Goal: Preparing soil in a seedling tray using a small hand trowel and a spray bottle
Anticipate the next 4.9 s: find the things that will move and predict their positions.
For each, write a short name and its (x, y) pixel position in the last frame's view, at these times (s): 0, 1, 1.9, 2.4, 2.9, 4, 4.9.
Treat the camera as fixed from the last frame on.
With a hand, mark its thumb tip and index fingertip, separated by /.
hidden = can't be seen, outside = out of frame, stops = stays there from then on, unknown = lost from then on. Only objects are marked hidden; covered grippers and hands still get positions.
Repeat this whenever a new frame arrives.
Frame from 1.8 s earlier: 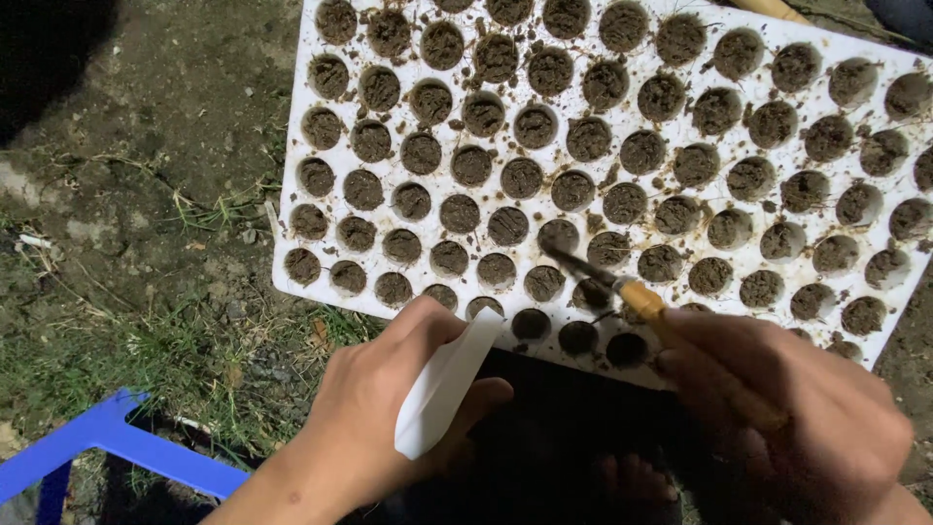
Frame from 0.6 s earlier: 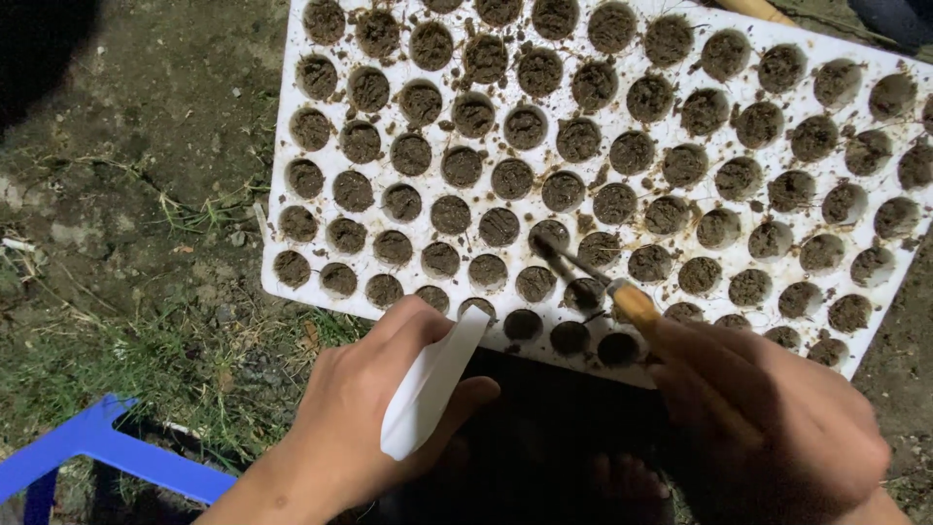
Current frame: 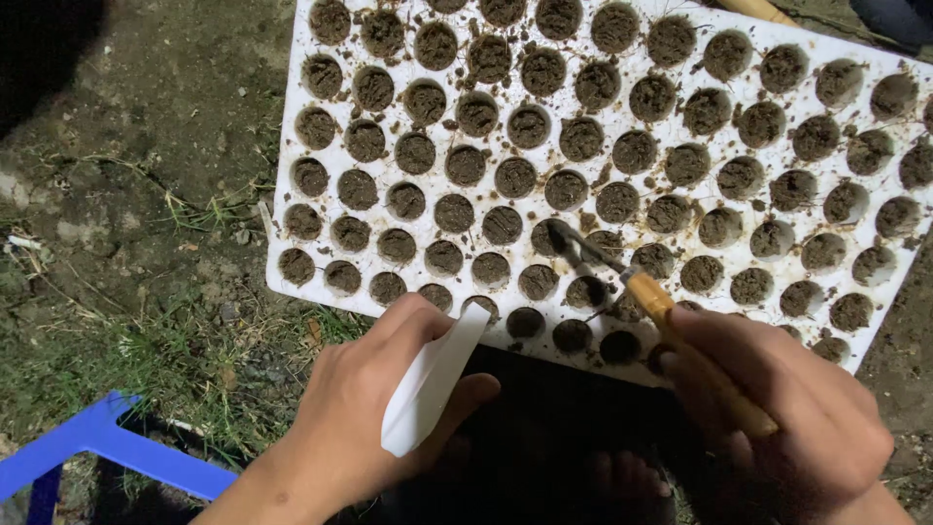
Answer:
small wooden-handled trowel: (652, 300) (628, 310) (678, 288) (630, 307) (665, 267) (690, 266) (772, 306)
spray bottle with white head: (430, 385) (427, 385) (454, 385) (451, 387) (451, 391) (441, 386) (442, 390)
left hand: (488, 396)/(452, 341) (485, 395)/(452, 337) (514, 392)/(479, 344) (512, 394)/(472, 347) (511, 399)/(473, 351) (502, 394)/(468, 342) (504, 399)/(465, 349)
right hand: (667, 360)/(678, 322) (648, 358)/(652, 324) (717, 327)/(722, 302) (655, 358)/(661, 323) (724, 252)/(726, 253) (755, 255)/(741, 260) (896, 304)/(871, 315)

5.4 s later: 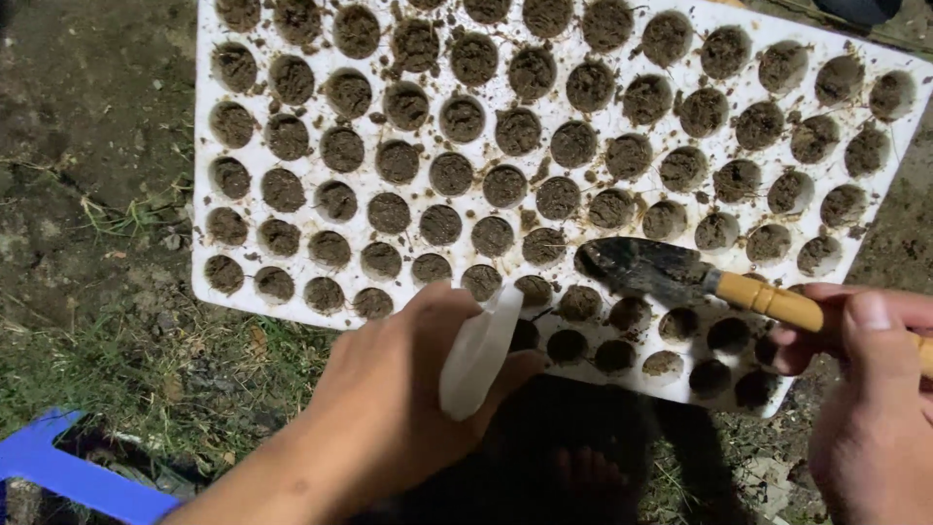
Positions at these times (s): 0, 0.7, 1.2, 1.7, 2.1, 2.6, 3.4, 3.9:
small wooden-handled trowel: (745, 293) (666, 302) (688, 286) (674, 266) (674, 262) (679, 262) (691, 296) (634, 323)
spray bottle with white head: (478, 357) (463, 411) (405, 423) (403, 419) (407, 412) (398, 408) (396, 412) (405, 417)
left hand: (533, 378)/(492, 345) (515, 432)/(470, 347) (434, 492)/(399, 372) (466, 438)/(404, 382) (469, 433)/(417, 376) (446, 455)/(390, 389) (458, 430)/(405, 384) (458, 451)/(409, 379)
right hand: (875, 301)/(833, 302) (732, 312)/(722, 300) (756, 302)/(753, 285) (760, 246)/(736, 263) (761, 247)/(736, 257) (765, 249)/(730, 258) (758, 327)/(760, 306) (656, 411)/(669, 325)

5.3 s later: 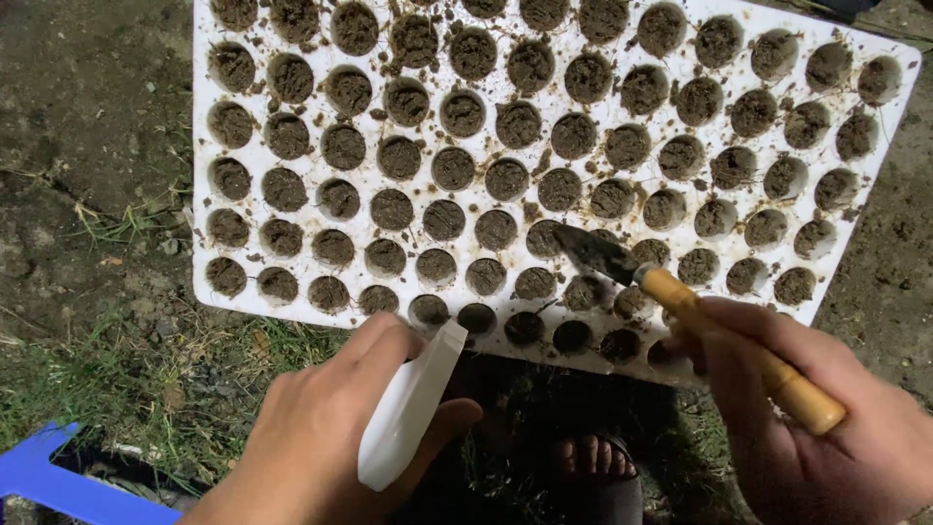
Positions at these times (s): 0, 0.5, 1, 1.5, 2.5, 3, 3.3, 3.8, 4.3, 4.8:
small wooden-handled trowel: (674, 293) (642, 298) (887, 251) (774, 312) (752, 281) (736, 281) (715, 278) (763, 292) (650, 338) (656, 353)
spray bottle with white head: (408, 411) (407, 413) (536, 358) (570, 321) (435, 442) stops
left hand: (471, 424)/(412, 381) (453, 474)/(448, 360) (594, 378)/(542, 357) (636, 346)/(581, 346) outside/(467, 386) (467, 517)/(454, 398) outside/(456, 406) (488, 458)/(461, 412) (487, 458)/(459, 407) (486, 474)/(454, 407)
right hand: (711, 336)/(676, 309) (684, 332)/(690, 308) (928, 298)/outside (885, 327)/(840, 320) (842, 281)/(806, 291) (835, 267)/(815, 287) (787, 276)/(756, 283) (806, 341)/(812, 308) (638, 410)/(653, 338) (670, 473)/(648, 404)

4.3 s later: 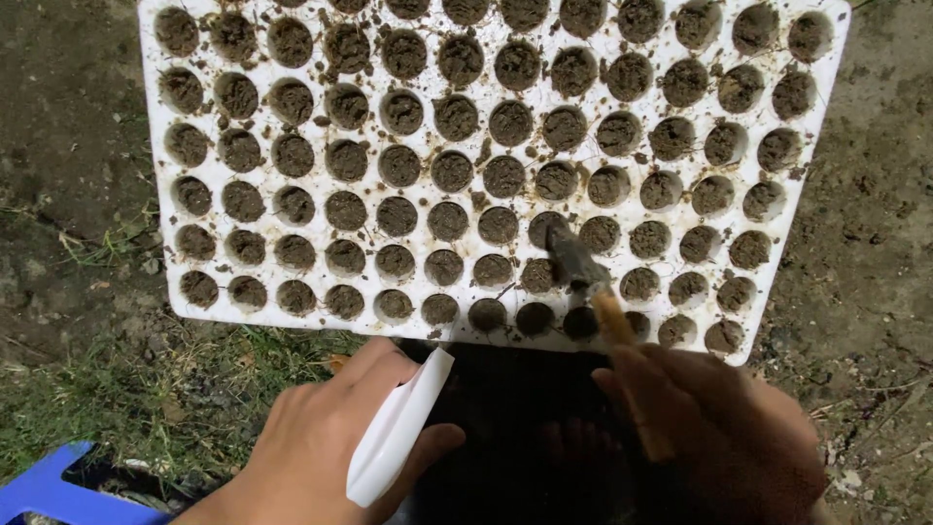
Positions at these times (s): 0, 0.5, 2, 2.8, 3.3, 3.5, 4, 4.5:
small wooden-handled trowel: (608, 315) (590, 324) (561, 309) (518, 138) (657, 141) (637, 148) (664, 145) (646, 170)
spray bottle with white head: (397, 432) (399, 430) (394, 434) (386, 440) (385, 441) (385, 438) (375, 434) (371, 438)
left hand: (455, 442)/(427, 396) (455, 458)/(422, 396) (434, 511)/(417, 394) (429, 515)/(414, 398) outside/(409, 393) outside/(410, 393) (435, 440)/(408, 412) (430, 436)/(407, 406)
right hand: (604, 386)/(607, 314) (605, 437)/(586, 374) (558, 377)/(538, 355) (483, 146)/(536, 143) (640, 34)/(673, 77) (611, 58)/(659, 120) (652, 53)/(683, 104) (642, 91)/(668, 129)

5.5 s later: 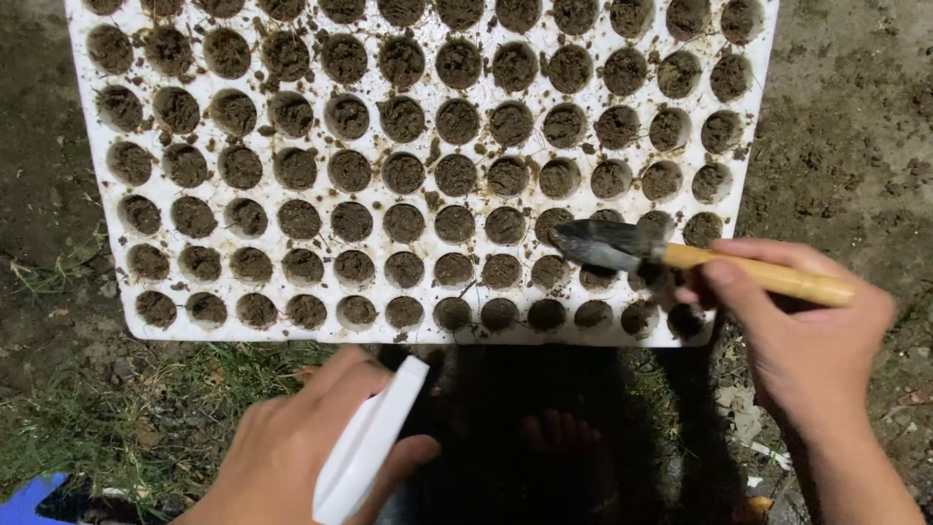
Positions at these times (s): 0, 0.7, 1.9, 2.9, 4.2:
small wooden-handled trowel: (685, 258) (782, 229) (683, 267) (660, 263) (694, 264)
spray bottle with white head: (367, 443) (487, 313) (425, 410) (412, 412) (403, 415)
left hand: (420, 475)/(405, 398) (560, 316)/(517, 331) (493, 418)/(444, 383) (478, 429)/(437, 377) (476, 430)/(428, 376)
right hand: (711, 262)/(725, 247) (827, 228)/(831, 223) (685, 270)/(707, 257) (663, 303)/(676, 283) (704, 293)/(710, 268)

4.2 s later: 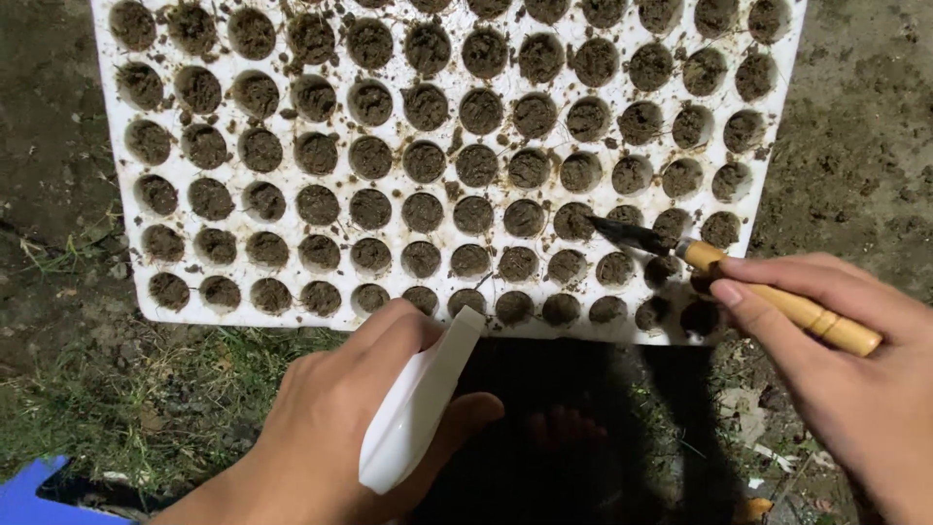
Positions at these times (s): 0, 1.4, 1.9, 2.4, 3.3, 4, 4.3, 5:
small wooden-handled trowel: (710, 261) (704, 264) (688, 266) (725, 274) (702, 266) (679, 269) (681, 268) (656, 320)
right hand: (720, 290)/(727, 265) (721, 249)/(714, 259) (695, 292)/(708, 272) (747, 281)/(748, 264) (717, 266)/(723, 265) (701, 276)/(707, 275) (684, 293)/(697, 291) (675, 347)/(671, 342)

